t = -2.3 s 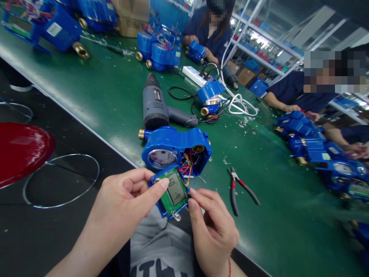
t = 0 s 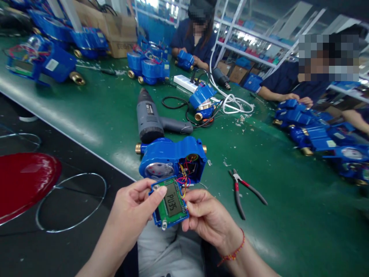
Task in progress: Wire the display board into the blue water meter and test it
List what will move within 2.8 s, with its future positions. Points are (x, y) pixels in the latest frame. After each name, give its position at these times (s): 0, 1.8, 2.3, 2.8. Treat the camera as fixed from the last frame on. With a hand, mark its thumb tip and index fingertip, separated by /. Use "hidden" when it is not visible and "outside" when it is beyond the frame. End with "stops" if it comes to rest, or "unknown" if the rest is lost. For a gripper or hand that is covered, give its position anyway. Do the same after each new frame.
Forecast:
green LCD display board in blue frame: (170, 202) (190, 209) (211, 196) (214, 188)
right hand: (188, 207)/(183, 203) (212, 199)/(210, 186) (221, 195)/(214, 178) (224, 182)/(210, 171)

